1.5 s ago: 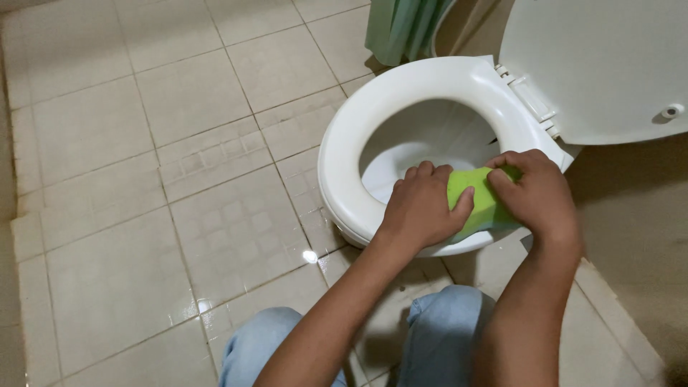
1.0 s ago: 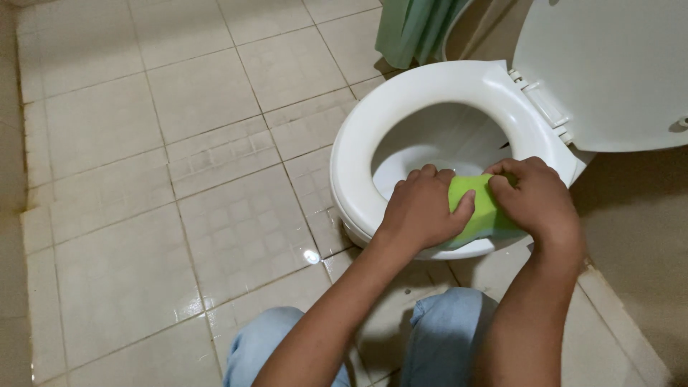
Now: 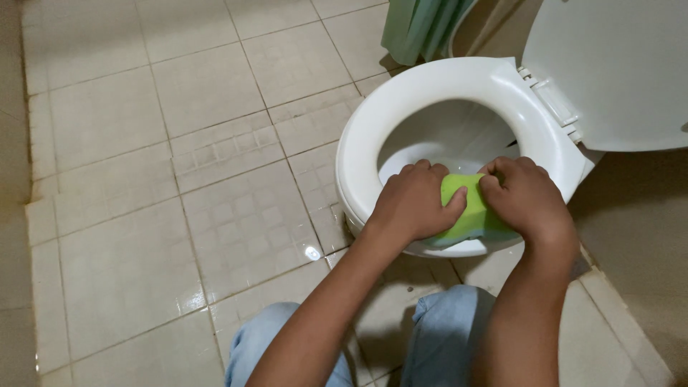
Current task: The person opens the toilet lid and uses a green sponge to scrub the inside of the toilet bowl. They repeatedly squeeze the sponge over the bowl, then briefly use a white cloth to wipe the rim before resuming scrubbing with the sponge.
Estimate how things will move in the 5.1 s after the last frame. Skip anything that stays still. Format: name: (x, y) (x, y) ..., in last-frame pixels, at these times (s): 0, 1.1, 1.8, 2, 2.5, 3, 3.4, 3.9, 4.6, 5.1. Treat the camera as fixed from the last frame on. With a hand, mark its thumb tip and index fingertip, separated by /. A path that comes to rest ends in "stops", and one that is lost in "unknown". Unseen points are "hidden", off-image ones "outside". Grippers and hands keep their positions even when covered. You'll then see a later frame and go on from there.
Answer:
green sponge: (464, 206) (440, 204) (429, 201) (429, 203) (422, 199) (419, 197) (418, 198) (415, 193) (408, 194) (399, 181)
left hand: (463, 195)/(442, 183) (438, 191)/(420, 176) (427, 184)/(410, 171) (427, 186)/(411, 171) (420, 182)/(406, 167) (417, 179)/(403, 164) (416, 180)/(401, 164) (414, 175)/(399, 160) (405, 173)/(392, 160) (393, 159)/(384, 150)
right hand: (488, 180)/(487, 176) (463, 180)/(464, 175) (451, 178)/(453, 172) (451, 180)/(454, 176) (445, 178)/(447, 173) (443, 176)/(446, 171) (441, 177)/(444, 173) (440, 173)/(441, 168) (432, 174)/(434, 169) (426, 165)/(426, 156)

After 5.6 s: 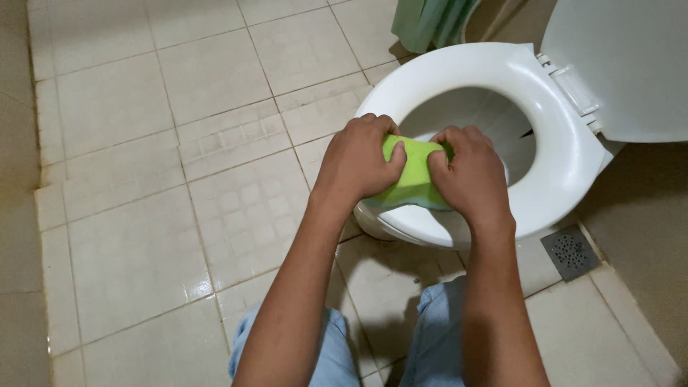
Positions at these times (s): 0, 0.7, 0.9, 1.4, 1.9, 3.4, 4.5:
green sponge: (407, 172) (402, 176) (400, 172) (405, 169) (326, 122) (419, 160) (424, 154)
left hand: (400, 147)/(392, 138) (392, 146)/(385, 137) (389, 144)/(383, 135) (411, 190)/(402, 136) (311, 159)/(302, 101) (405, 191)/(409, 135) (409, 182)/(413, 126)
right hand: (437, 155)/(437, 146) (432, 156)/(432, 149) (430, 153)/(431, 145) (431, 149)/(430, 141) (392, 175)/(406, 138) (415, 195)/(437, 121) (423, 185)/(442, 127)

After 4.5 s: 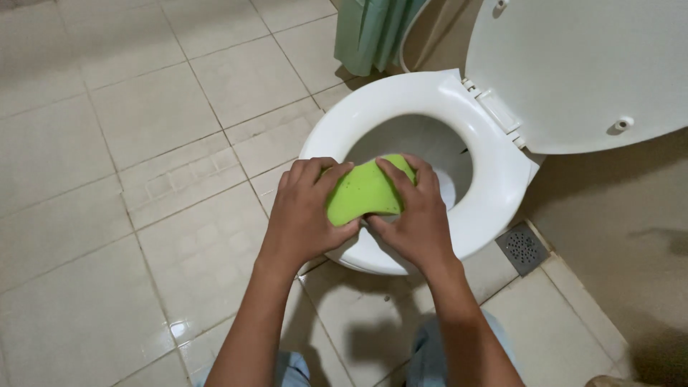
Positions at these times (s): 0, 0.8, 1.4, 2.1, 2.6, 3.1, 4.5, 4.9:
green sponge: (367, 190) (371, 199) (415, 232) hidden hidden outside outside outside
left hand: (355, 221)/(351, 165) (357, 221)/(351, 161) (435, 217)/(408, 39) unknown
right hand: (371, 220)/(380, 162) (371, 218)/(385, 160) (457, 187)/(535, 59) unknown

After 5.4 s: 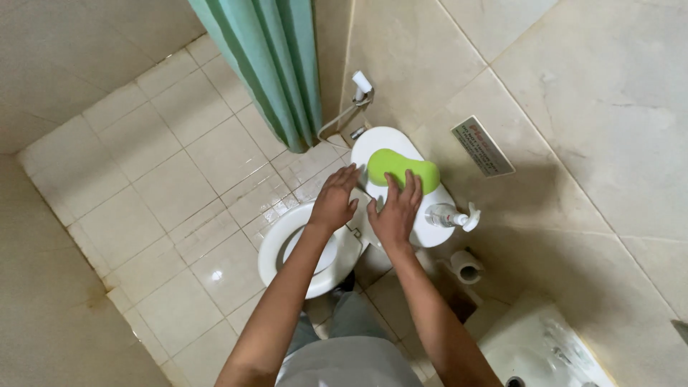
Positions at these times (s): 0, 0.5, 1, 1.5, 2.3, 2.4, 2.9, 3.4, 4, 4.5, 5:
green sponge: (403, 172) (396, 184) stops
white toilet seat: (310, 249) (310, 249) (310, 249) (310, 249) (312, 246) (310, 245) (305, 252) (323, 243) (350, 224) (358, 222) (358, 222)
left hand: (354, 203)/(358, 170) (288, 233)/(283, 205) (241, 299)/(238, 273) (264, 308)/(262, 287) (279, 296)/(282, 279) (275, 296)/(281, 280) (280, 301)/(284, 285) (320, 282)/(320, 266) (363, 250)/(360, 236) (373, 236)/(374, 224) (376, 236)/(380, 220)
right hand: (373, 200)/(389, 173) (311, 234)/(317, 209) (262, 297)/(267, 275) (280, 306)/(285, 290) (291, 297)/(291, 279) (289, 299)/(290, 280) (292, 308)/(293, 283) (328, 290)/(332, 279) (368, 259)/(372, 254) (383, 246)/(386, 241) (401, 239)/(412, 238)

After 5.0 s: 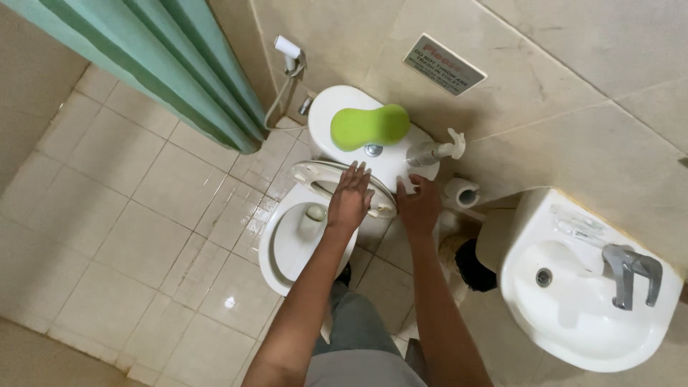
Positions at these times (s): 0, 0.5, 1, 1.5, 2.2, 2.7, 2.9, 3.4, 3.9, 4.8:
clear spray bottle with white trigger: (434, 151) (449, 154) (442, 174) (376, 198) (301, 290) (325, 300) (323, 306) (307, 319) (289, 347) (306, 377)
left hand: (372, 192)/(369, 172) (417, 185)/(416, 164) (433, 197)/(430, 154) (383, 208)/(380, 187) (318, 293)/(309, 277) (344, 308)/(331, 287) (346, 312)/(333, 290) (325, 319)/(311, 304) (308, 342)/(297, 325) (328, 378)/(312, 358)
right hand: (400, 184)/(412, 178) (455, 148)/(478, 137) (454, 161)/(463, 153) (365, 200)/(371, 182) (283, 273)/(282, 273) (313, 277)/(314, 278) (309, 283)/(310, 284) (283, 305)/(286, 302) (262, 334)/(265, 331) (285, 364)/(292, 356)

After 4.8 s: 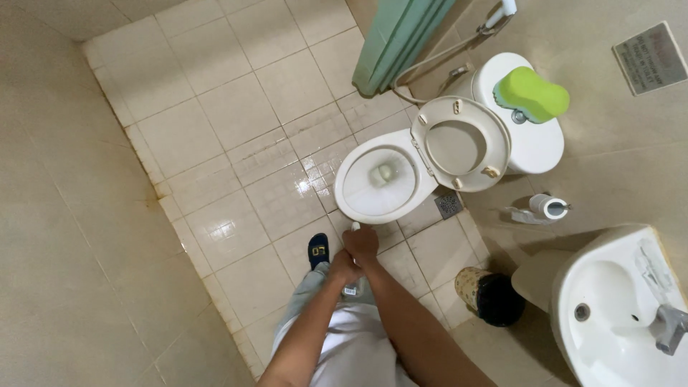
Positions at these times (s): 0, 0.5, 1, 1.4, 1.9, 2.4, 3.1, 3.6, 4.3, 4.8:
clear spray bottle with white trigger: (353, 258) (363, 266) (390, 268) (403, 271) (418, 259) (420, 244) (404, 221) (401, 207) (434, 168) (490, 133)
left hand: (372, 269)/(361, 251) (376, 285)/(373, 259) (396, 287)/(396, 267) (406, 289)/(406, 276) (417, 277)/(419, 261) (424, 259)/(423, 246) (411, 236)/(404, 215) (408, 220)/(406, 203) (444, 179)/(438, 161) (498, 147)/(495, 131)
right hand: (351, 232)/(354, 233) (365, 241)/(367, 243) (400, 245)/(404, 249) (416, 250)/(417, 256) (432, 238)/(433, 239) (435, 220)/(435, 225) (411, 197)/(412, 199) (406, 184)/(411, 182) (439, 143)/(439, 143) (500, 110)/(499, 109)

